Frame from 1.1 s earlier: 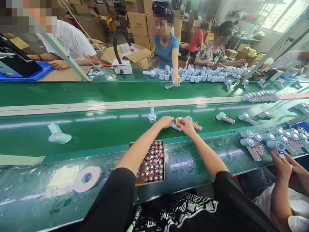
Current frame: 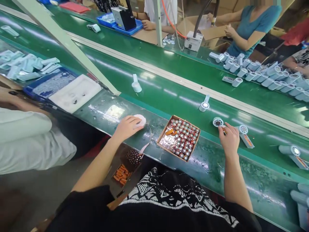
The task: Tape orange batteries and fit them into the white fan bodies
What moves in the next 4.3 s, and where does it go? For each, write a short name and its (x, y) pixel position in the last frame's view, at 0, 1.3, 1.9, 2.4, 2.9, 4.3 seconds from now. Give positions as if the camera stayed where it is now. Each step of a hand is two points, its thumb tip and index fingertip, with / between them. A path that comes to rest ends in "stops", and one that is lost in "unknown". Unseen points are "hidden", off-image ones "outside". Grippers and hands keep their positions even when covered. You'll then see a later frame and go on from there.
white tape roll: (139, 121) (122, 139) (122, 134) (133, 135) (145, 137) (141, 129)
white fan body: (220, 124) (208, 136) stops
orange battery: hidden (164, 132) (164, 132) (166, 131) (167, 129) (231, 147)
left hand: (144, 124)/(142, 121) (129, 143)/(137, 142) (129, 140)/(132, 139) (142, 141)/(143, 135) (147, 142)/(155, 138) (145, 131)/(141, 121)
right hand: (212, 127)/(213, 123) (142, 154)/(150, 150) (140, 163)/(146, 166) (167, 132)/(163, 128) (165, 133)/(170, 127) (227, 148)/(235, 144)

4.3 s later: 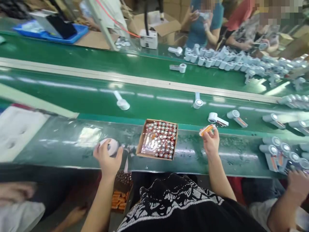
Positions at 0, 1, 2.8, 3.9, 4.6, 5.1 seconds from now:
white tape roll: (110, 146) hidden (101, 145) (23, 181) (121, 149) (126, 147)
white fan body: (197, 101) (174, 109) hidden (151, 124) stops
orange battery: (207, 130) (205, 125) hidden (142, 134) stops
left hand: (122, 145)/(113, 136) (172, 111)/(171, 108) (107, 153)/(111, 147) (85, 171)/(74, 163) (128, 153)/(126, 148) (132, 153)/(131, 149)
right hand: (204, 132)/(210, 126) (206, 125)/(209, 121) unknown

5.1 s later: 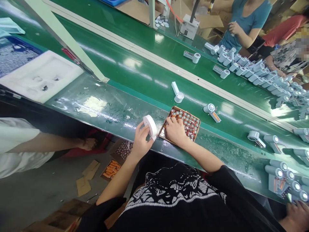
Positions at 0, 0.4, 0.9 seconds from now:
white tape roll: (150, 127) (150, 128) (156, 128)
left hand: (154, 134)/(154, 130) (147, 136)/(154, 133) (150, 135)/(159, 131)
right hand: (167, 127)/(167, 128) (175, 124)/(174, 120) (172, 135)/(174, 126)

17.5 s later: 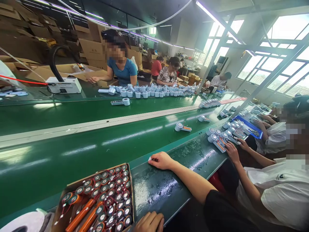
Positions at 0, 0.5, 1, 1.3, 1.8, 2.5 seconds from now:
right hand: (148, 163)/(151, 164) (148, 163)/(152, 164) (147, 162)/(152, 164) (147, 160)/(151, 159) (149, 157)/(153, 156) (147, 153)/(151, 154)

